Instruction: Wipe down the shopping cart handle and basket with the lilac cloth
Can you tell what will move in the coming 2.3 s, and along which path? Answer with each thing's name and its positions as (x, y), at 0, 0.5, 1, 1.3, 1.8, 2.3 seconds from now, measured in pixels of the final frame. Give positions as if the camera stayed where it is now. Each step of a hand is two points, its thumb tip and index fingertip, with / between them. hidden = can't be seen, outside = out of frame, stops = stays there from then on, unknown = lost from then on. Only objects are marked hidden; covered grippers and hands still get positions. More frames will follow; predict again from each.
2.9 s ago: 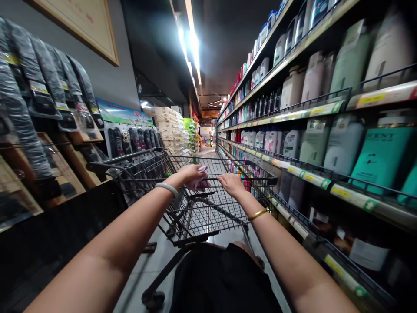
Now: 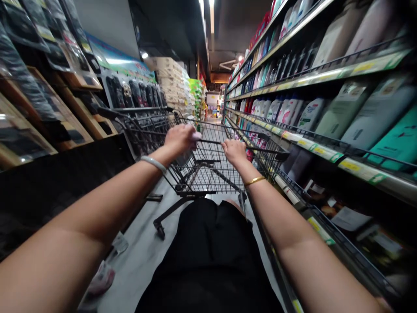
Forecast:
lilac cloth: (195, 135) (205, 143) (211, 150) (214, 153) (219, 160) (219, 154)
left hand: (195, 139)/(194, 134) (208, 149)/(210, 145) (211, 155)/(214, 150) (214, 159)/(216, 154) (218, 164)/(218, 157) (216, 132)/(229, 146)
right hand: (222, 143)/(225, 147) (222, 143)/(226, 147) (223, 143)/(226, 147) (223, 143)/(226, 146) (223, 143)/(225, 146) (215, 161)/(215, 147)

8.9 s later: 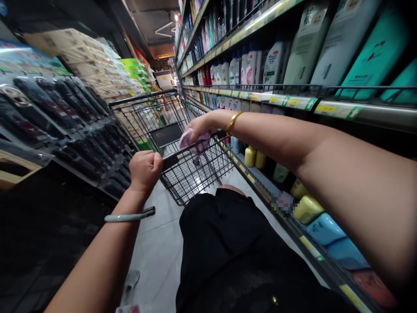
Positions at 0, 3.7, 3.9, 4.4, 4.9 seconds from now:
lilac cloth: (194, 140) hidden (184, 129) (192, 150) (189, 163)
black wire shopping cart: (181, 142) (173, 148) (173, 147) (177, 138) (177, 141)
left hand: (158, 155)/(152, 168) (176, 154)/(170, 164) (170, 155)/(165, 163) (168, 155)/(164, 163) (165, 155)/(159, 170)

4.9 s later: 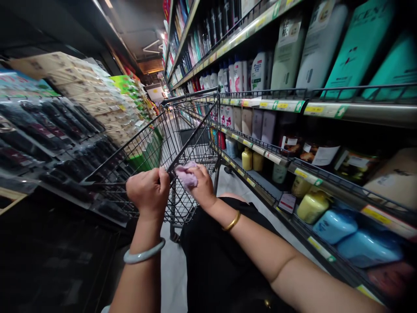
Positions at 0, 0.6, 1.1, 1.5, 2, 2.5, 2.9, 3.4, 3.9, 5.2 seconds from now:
lilac cloth: (187, 175) (177, 157) (195, 137) (197, 129) (200, 139) (201, 135) (201, 131) (210, 136) (215, 140) (210, 153)
black wire shopping cart: (173, 154) (173, 149) (183, 142) (186, 145) (183, 147) (184, 145) (186, 145) (188, 145) (190, 144) (185, 149)
left hand: (161, 170)/(157, 187) (151, 171)/(148, 191) (189, 134)/(183, 139) (190, 135)/(188, 137) (192, 131)/(187, 137) (192, 131)/(187, 137) (193, 132)/(186, 137) (195, 130)/(188, 137) stops
right hand: (181, 180)/(180, 173) (181, 157)/(179, 151) (194, 138)/(195, 130) (199, 131)/(200, 124) (193, 148)/(200, 135) (200, 139)/(202, 132) (199, 135)/(201, 128) (207, 134)/(209, 130) (211, 136)/(213, 133) (209, 148)/(211, 146)

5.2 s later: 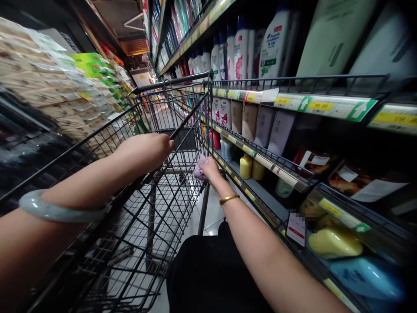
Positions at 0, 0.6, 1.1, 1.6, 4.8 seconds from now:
lilac cloth: (201, 169) (177, 157) (177, 162) (177, 167) (179, 197)
black wire shopping cart: (155, 176) (150, 175) (148, 176) (147, 178) hidden
left hand: (175, 143)/(165, 154) (171, 139)/(163, 149) (171, 138)/(162, 147) (172, 136)/(163, 144) unknown
right hand: (199, 162)/(201, 158) (175, 160)/(177, 149) unknown

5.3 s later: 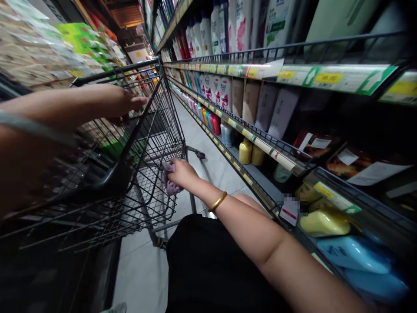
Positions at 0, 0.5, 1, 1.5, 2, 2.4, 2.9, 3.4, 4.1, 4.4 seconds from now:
lilac cloth: (168, 176) (159, 173) (186, 162) (209, 152) (213, 154) (207, 148) (206, 154) (218, 151) (178, 149) (214, 140)
black wire shopping cart: hidden hidden (119, 151) (136, 141) (150, 142) (153, 139) (155, 139) (154, 141) (152, 139) (149, 141)

